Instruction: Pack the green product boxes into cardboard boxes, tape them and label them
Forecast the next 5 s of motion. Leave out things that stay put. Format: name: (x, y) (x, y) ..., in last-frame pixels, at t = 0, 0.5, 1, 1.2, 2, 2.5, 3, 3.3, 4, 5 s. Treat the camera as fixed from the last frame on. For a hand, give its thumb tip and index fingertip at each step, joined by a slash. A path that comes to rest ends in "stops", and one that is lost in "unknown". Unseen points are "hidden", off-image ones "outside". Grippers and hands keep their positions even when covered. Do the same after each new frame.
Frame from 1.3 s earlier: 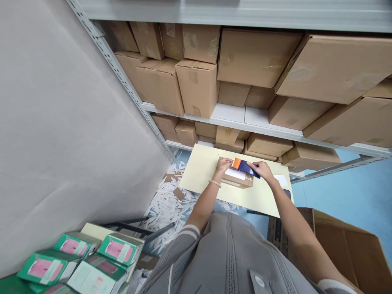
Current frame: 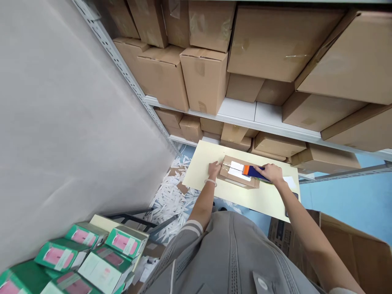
blue and orange tape dispenser: (255, 172) (258, 172) (261, 173) (264, 174) (284, 182) (275, 177) (274, 186) (275, 181) (273, 192) (273, 192)
left hand: (222, 164)/(220, 165) (229, 163)/(227, 155) (243, 180)/(242, 167) (243, 181)/(242, 167) (244, 182)/(242, 166) (244, 180)/(242, 166) (244, 180)/(241, 166) (244, 181)/(242, 166) (245, 182)/(242, 166) (236, 169)/(228, 157)
right hand: (255, 168)/(261, 171) (254, 168)/(262, 172) (253, 167)/(262, 172) (259, 167)/(266, 174) (272, 176)/(280, 179) (264, 171)/(270, 172) (269, 179)/(274, 187) (268, 184)/(271, 188) (261, 176)/(262, 175) (256, 172)/(252, 177)

